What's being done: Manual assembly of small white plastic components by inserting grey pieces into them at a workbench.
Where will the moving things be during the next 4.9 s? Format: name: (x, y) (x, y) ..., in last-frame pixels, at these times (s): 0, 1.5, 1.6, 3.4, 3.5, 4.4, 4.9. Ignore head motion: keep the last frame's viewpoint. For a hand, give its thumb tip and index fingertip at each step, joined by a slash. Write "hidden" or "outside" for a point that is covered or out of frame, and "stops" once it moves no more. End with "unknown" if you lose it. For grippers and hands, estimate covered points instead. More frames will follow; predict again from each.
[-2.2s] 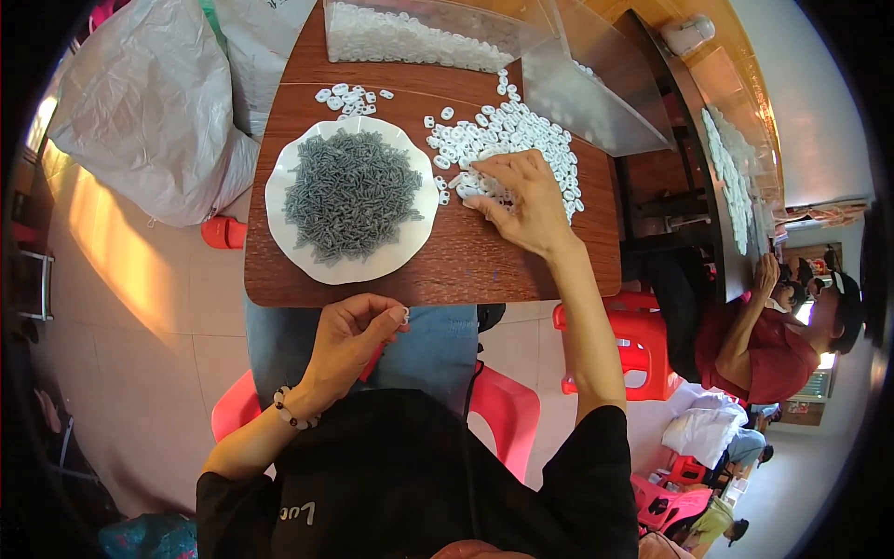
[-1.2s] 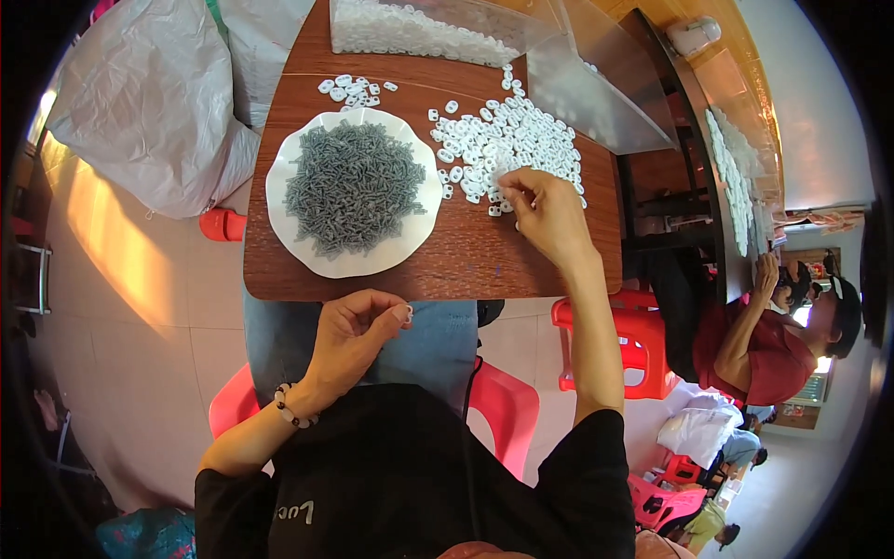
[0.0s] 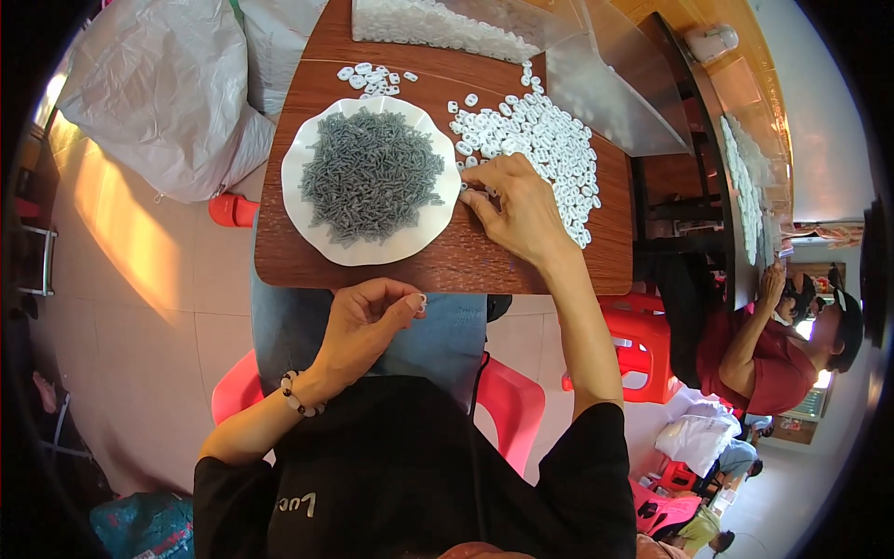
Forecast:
small white plastic insert: (422, 303) (427, 305) (428, 306) (500, 254) (499, 253) hidden hidden
left hand: (417, 301)/(421, 302) (420, 306)/(425, 305) (420, 306)/(426, 305) (381, 189)/(374, 182) (380, 184)/(372, 178) (395, 166)/(390, 180) (467, 291)/(465, 306)
right hand: (475, 196)/(474, 179) (454, 274)/(450, 259) (451, 283)/(447, 268) (502, 261)/(503, 260) (502, 259)/(503, 257) (449, 214)/(446, 203) (486, 305)/(491, 303)

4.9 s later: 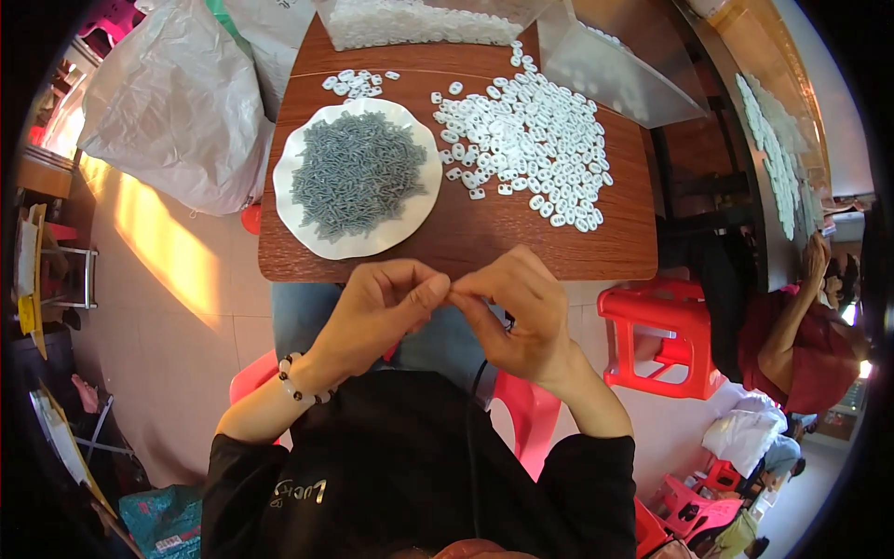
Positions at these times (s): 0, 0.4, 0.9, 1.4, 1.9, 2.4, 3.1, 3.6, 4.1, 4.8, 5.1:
small white plastic insert: hidden hidden (481, 301) (490, 305) (494, 316) (489, 321) (485, 316) (478, 316) (477, 316) (538, 301) (563, 303)
small grey pin: hidden hidden (470, 301) (477, 307) (484, 314) (480, 316) (478, 313) (473, 315) (473, 315) (532, 298) (558, 295)
left hand: (440, 278)/(447, 294) (448, 308)/(457, 320) (464, 293)/(465, 303) (481, 297)/(483, 304) (478, 307)/(474, 312) (476, 314)/(470, 314) (473, 309)/(465, 311) (467, 310)/(462, 313) (468, 311)/(465, 315) (500, 256)/(500, 251) (553, 236)/(554, 211)
right hand: (465, 292)/(465, 290) (475, 320)/(471, 314) (492, 303)/(490, 290) (494, 308)/(493, 305) (503, 315)/(505, 320) (497, 320)/(503, 323) (493, 314)/(501, 320) (485, 315)/(495, 320) (486, 314)/(492, 318) (542, 304)/(540, 311) (573, 308)/(566, 311)

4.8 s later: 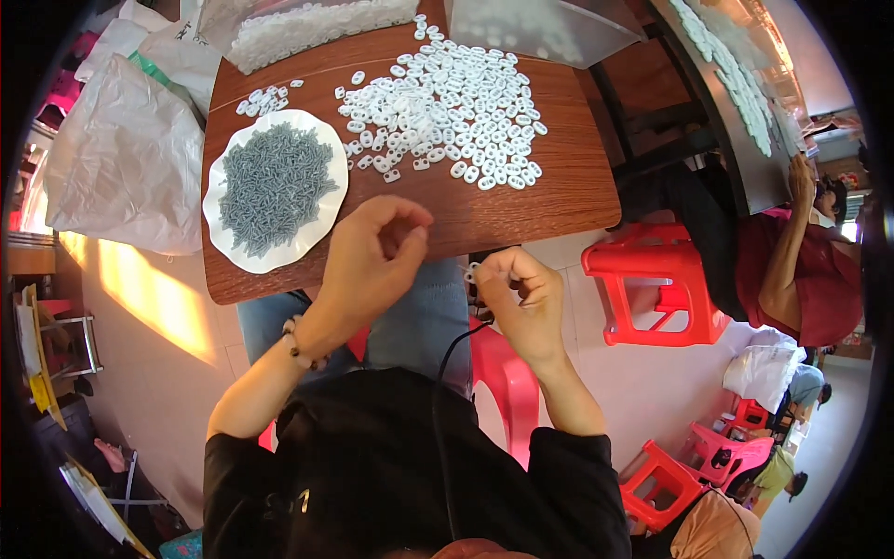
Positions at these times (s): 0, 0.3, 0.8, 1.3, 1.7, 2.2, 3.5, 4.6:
small white plastic insert: (474, 273) (505, 270) (501, 261) (501, 247) (503, 231) (452, 258) (428, 270) (445, 298)
white oval plastic shell: hidden hidden hidden hidden (462, 186) (429, 242) (421, 264) (438, 291)
small grey pin: (467, 271) (497, 262) (493, 253) (494, 239) (473, 244) (441, 251) hidden hidden
left hand: (421, 234)/(423, 229) (484, 200)/(478, 174) (474, 184)/(481, 173) (462, 174)/(467, 166) (458, 190)/(460, 176) (417, 233)/(436, 235) (409, 261)/(424, 257) (418, 291)/(436, 292)
right hand: (479, 275)/(479, 284) (518, 273)/(511, 278) (513, 264)/(506, 269) (511, 247)/(505, 256) (515, 229)/(507, 235) (465, 254)/(461, 264) (438, 272)/(439, 277) (449, 313)/(415, 256)

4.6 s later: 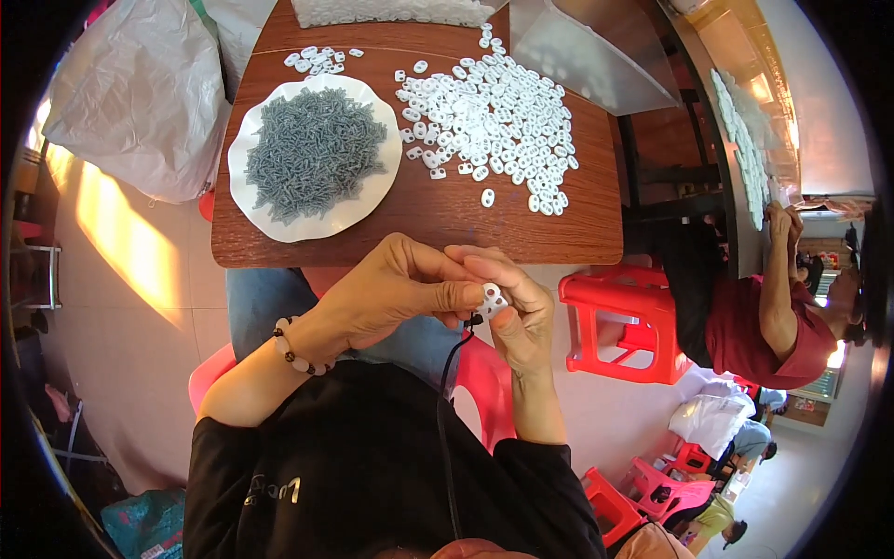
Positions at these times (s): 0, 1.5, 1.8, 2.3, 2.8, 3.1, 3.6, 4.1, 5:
small white plastic insert: (496, 305) (485, 310) (483, 278) (480, 259) (472, 261) hidden hidden hidden hidden
white oval plastic shell: (490, 298) (485, 309) (483, 278) (479, 259) (471, 261) (480, 245) hidden hidden hidden
left hand: (475, 294)/(483, 298) (478, 314)/(474, 324) (474, 284)/(476, 294) (469, 257)/(479, 270) (460, 258)/(472, 264) (460, 253)/(476, 260) (439, 257)/(455, 267) (437, 255)/(448, 271) (430, 255)/(438, 265)
right hand: (503, 320)/(468, 259) (488, 328)/(461, 291) (484, 291)/(458, 265) (522, 255)/(464, 227) (520, 258)/(477, 240) (481, 249)/(486, 236) (626, 40)/(629, 38) (486, 178)/(486, 165) (465, 170)/(468, 164)

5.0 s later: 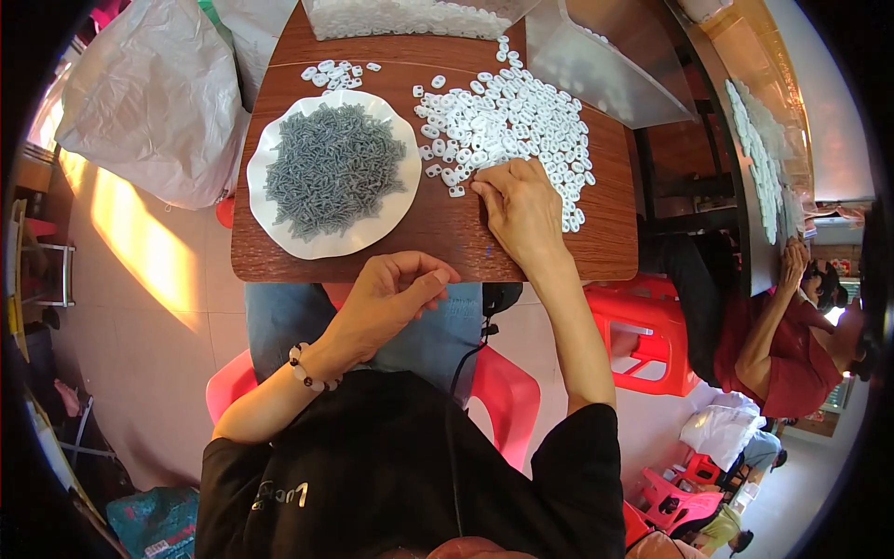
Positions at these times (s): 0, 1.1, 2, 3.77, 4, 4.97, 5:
small white plastic insert: hidden (462, 266) (455, 233) (462, 245) (460, 247) stops
small grey pin: hidden hidden (441, 228) (454, 243) stops
left hand: (447, 274)/(455, 283) (339, 184)/(334, 181) (424, 216)/(435, 225) (442, 230)/(451, 240) (442, 230)/(451, 240) (446, 241)/(451, 248) (446, 242)/(451, 249)
right hand: (482, 187)/(485, 181) (466, 271)/(465, 262) (463, 232)/(458, 238) (472, 248)/(467, 255) (470, 249)/(465, 256) (463, 257)/(461, 264) (462, 258)/(461, 265)

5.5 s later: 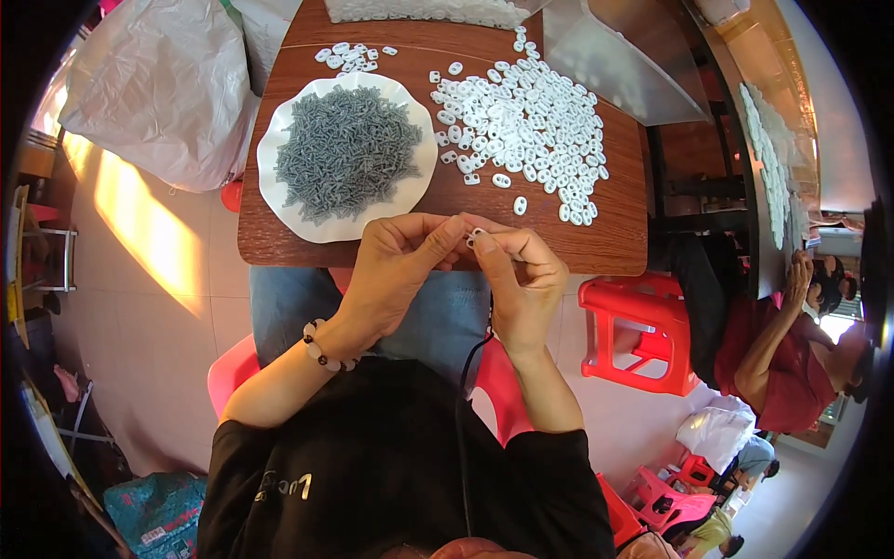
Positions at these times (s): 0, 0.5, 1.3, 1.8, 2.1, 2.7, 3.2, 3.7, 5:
small white plastic insert: (475, 238) (470, 240) (467, 235) (473, 236) (491, 235) (501, 247) (534, 284) (526, 309) (514, 283)
left hand: (454, 223)/(466, 232) (458, 227)/(463, 233) (439, 213)/(462, 234) (443, 223)/(456, 234) (444, 240)/(455, 252) (419, 268)/(422, 282) (391, 313)/(392, 316) (338, 311)/(342, 309) (286, 199)/(288, 217)
right hand: (485, 241)/(479, 245) (479, 242)/(474, 249) (478, 239)/(471, 243) (483, 236)/(475, 239) (504, 234)/(500, 235) (510, 243)/(496, 240) (546, 279)/(534, 284) (536, 310)/(528, 310) (521, 283)/(512, 284)

